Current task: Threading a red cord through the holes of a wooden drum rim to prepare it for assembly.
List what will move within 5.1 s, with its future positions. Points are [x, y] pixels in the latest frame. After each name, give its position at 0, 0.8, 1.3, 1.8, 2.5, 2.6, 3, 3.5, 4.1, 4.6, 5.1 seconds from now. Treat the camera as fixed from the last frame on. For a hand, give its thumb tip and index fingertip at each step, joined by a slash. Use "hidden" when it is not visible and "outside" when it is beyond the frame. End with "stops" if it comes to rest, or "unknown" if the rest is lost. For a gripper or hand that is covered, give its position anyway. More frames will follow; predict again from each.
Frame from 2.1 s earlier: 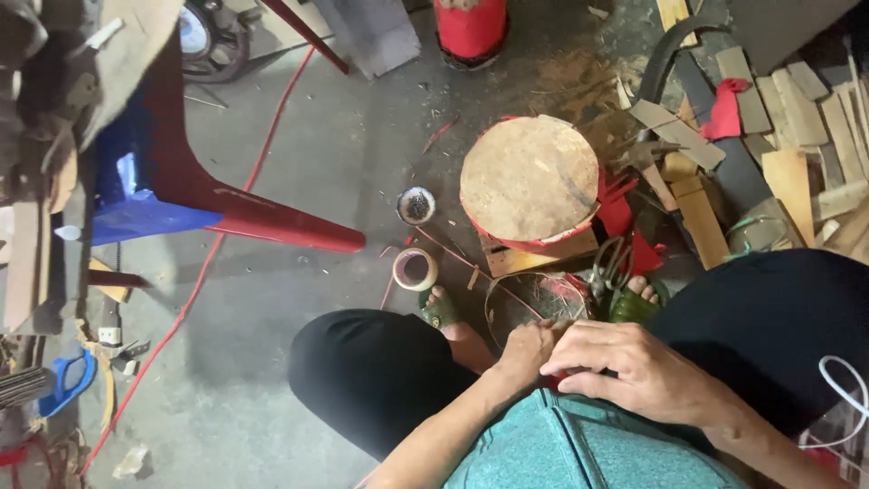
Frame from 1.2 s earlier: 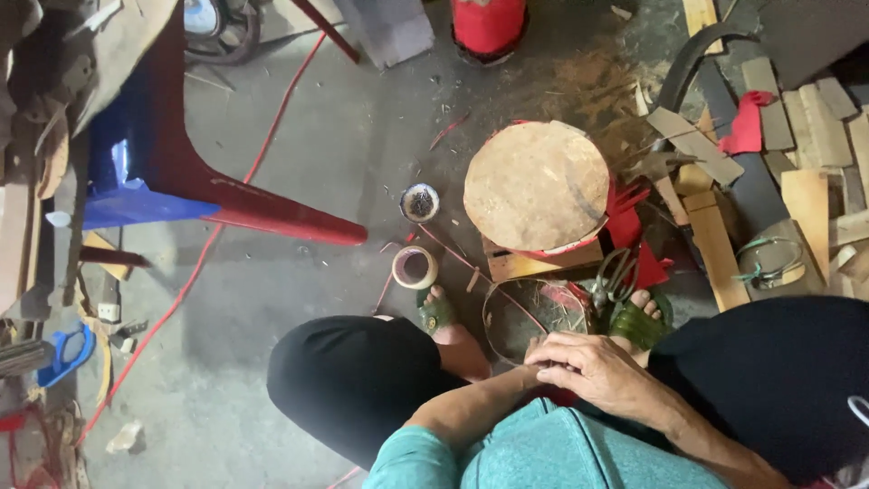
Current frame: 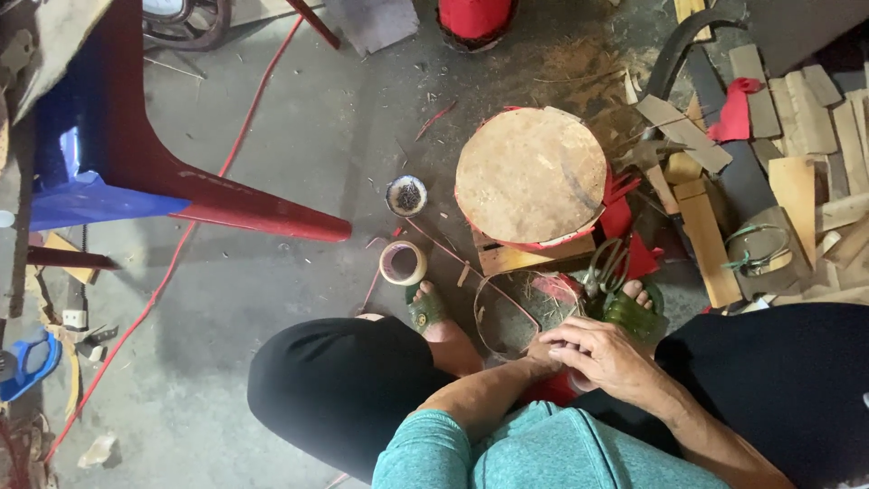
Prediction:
perforated drum rim hoop with red cord tie: [528, 314] [541, 307] [597, 308] [581, 302] [587, 300] [586, 301] [592, 310] [589, 299] [580, 280] [576, 287] [558, 283]
left hand: [568, 348]/[562, 338] [582, 333]/[586, 339] [600, 305]/[598, 317] [574, 272]/[588, 289] [570, 282]/[573, 302] [569, 284]/[574, 303] [576, 287]/[587, 301] [579, 290]/[588, 301] [579, 295]/[580, 301] [590, 303]/[584, 307] [574, 299]/[572, 303]
right hand: [556, 353]/[543, 343] [652, 272]/[644, 255] [611, 302]/[614, 265] [606, 273]/[611, 274] [602, 276]/[608, 279] [604, 276]/[608, 279] [608, 273]/[612, 273] [609, 272]/[612, 272] [604, 280]/[595, 274] [601, 290]/[597, 285] [600, 284]/[595, 284]

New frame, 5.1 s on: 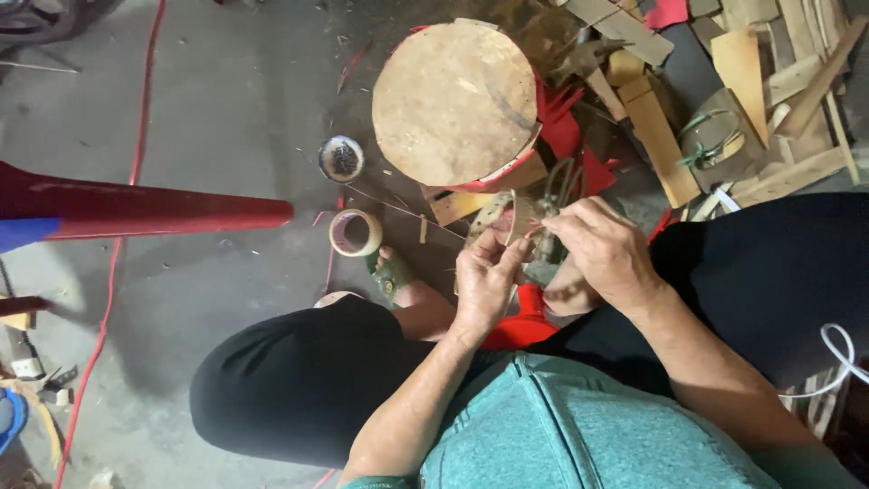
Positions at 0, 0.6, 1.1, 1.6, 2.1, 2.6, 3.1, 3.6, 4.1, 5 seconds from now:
perforated drum rim hoop with red cord tie: [505, 231] [491, 232] [491, 231] [503, 223] [519, 227] [495, 230] [510, 229] [501, 229] [515, 228] [527, 225]
left hand: [526, 244]/[524, 248] [526, 242]/[524, 248] [525, 242]/[524, 249] [515, 237]/[514, 241] [524, 238]/[524, 243] [529, 246]/[528, 251] [539, 248]/[537, 253] [532, 244]/[533, 247] [540, 248]/[542, 250] [550, 252]/[554, 251]
right hand: [546, 224]/[542, 224] [547, 250]/[536, 240] [545, 226]/[544, 230] [545, 229]/[543, 203] [546, 220]/[541, 217] [540, 255]/[540, 259] [542, 223]/[542, 220] [538, 262]/[549, 260] [546, 223]/[567, 233] [543, 222]/[569, 230]

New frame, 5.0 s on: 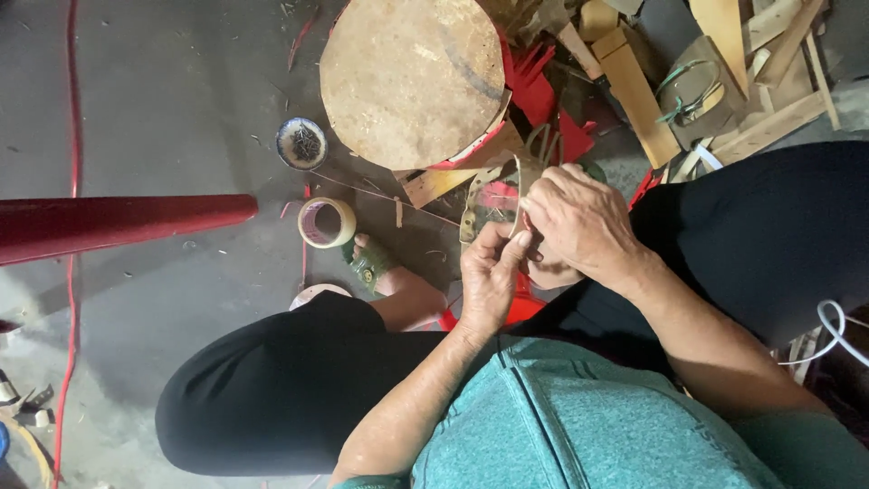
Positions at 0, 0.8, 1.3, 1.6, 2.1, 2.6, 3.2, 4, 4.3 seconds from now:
perforated drum rim hoop with red cord tie: [502, 209] [506, 211] [504, 209] [496, 205] [499, 214] [516, 210] [538, 216] [538, 248] [539, 248]
left hand: [528, 236]/[532, 235] [505, 217]/[510, 231] [491, 205]/[494, 224] [476, 201]/[499, 211] [503, 216]/[510, 230] [512, 218]/[528, 238] [528, 223]/[540, 240] [527, 236]/[541, 244] [529, 239]/[551, 250]
right hand: [518, 205]/[546, 212] [516, 230]/[533, 240] [513, 234]/[523, 214] [517, 221]/[520, 211] [518, 226]/[517, 225] [555, 217]/[552, 227] [552, 234]/[552, 223] [570, 247]/[559, 251] [579, 252]/[563, 253]

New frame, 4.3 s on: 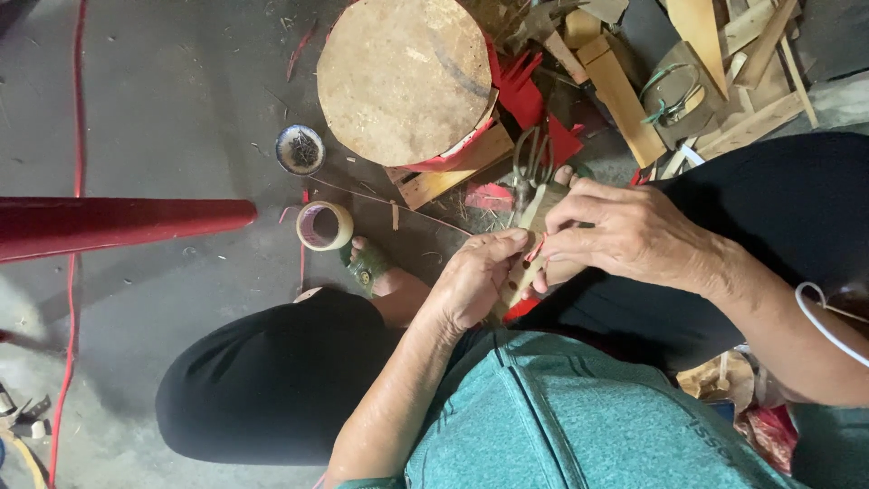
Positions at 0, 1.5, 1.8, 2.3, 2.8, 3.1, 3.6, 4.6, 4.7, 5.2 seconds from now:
perforated drum rim hoop with red cord tie: [528, 244] [521, 230] [528, 235] [549, 234] [479, 126] [446, 64] [423, 73] [423, 86] stops
left hand: [518, 236]/[541, 246] [519, 226]/[542, 248] [530, 235]/[540, 255] [578, 273]/[583, 283] [564, 270]/[582, 221] [519, 206]/[522, 155] [333, 121]/[301, 112] [368, 147]/[333, 110] [365, 136]/[335, 111] [343, 92]/[321, 86]
right hand: [567, 247]/[551, 247] [540, 241]/[538, 237] [560, 243]/[555, 229] [583, 264]/[578, 251] [668, 109]/[621, 21] [557, 31]/outside [511, 26]/[504, 5] [493, 19]/[483, 0] [490, 17]/outside [449, 23]/outside

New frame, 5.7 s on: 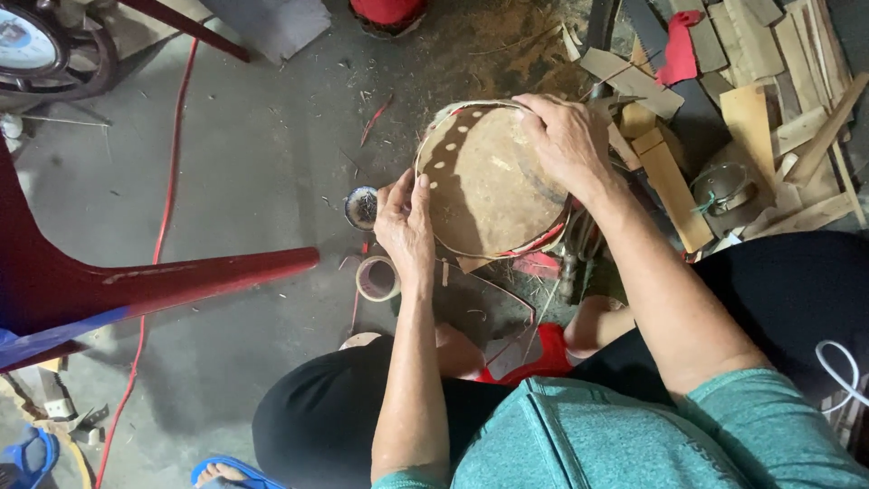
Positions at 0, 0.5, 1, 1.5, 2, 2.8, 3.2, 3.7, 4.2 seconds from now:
left hand: [425, 178]/[414, 169] [425, 178]/[413, 169] [422, 177]/[415, 167] [411, 178]/[416, 165] [411, 178]/[415, 168] [406, 179]/[413, 173] [413, 175]/[410, 169] [415, 202]/[401, 191] [409, 207]/[401, 191]
right hand: [529, 115]/[516, 105] [497, 98]/[492, 95] [460, 108]/[448, 108] [458, 125]/[436, 116] [440, 128]/[450, 129] [442, 121]/[453, 133] [443, 189]/[436, 179] [457, 224]/[442, 201] [454, 224]/[441, 202]

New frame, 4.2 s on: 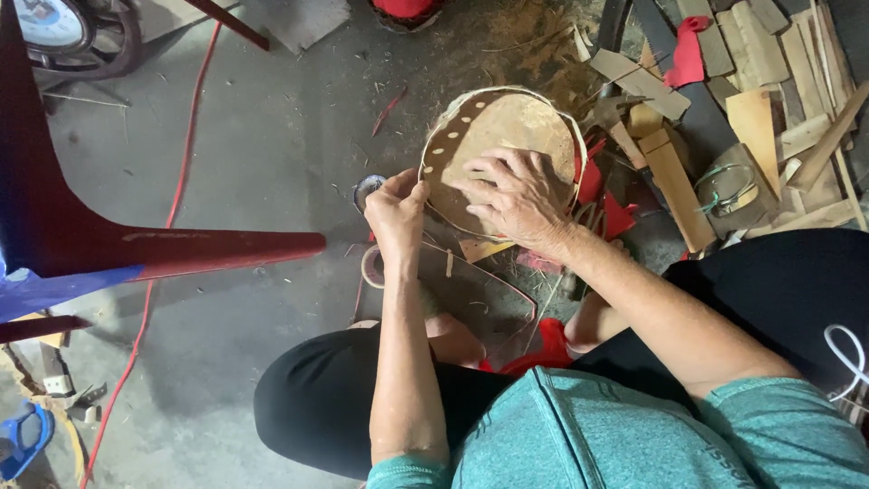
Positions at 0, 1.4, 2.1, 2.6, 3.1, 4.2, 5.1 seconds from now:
left hand: [422, 189]/[414, 173] [425, 157]/[425, 149] [426, 160]/[428, 156] [428, 156]/[431, 152] [430, 156]/[433, 135] [433, 132]/[441, 124] [453, 122]/[450, 113]
right hand: [466, 206]/[455, 183] [467, 206]/[456, 182] [473, 97]/[480, 99] [454, 109]/[471, 106] [462, 108]/[465, 103] [544, 49]/[534, 70] [528, 101]/[519, 94]

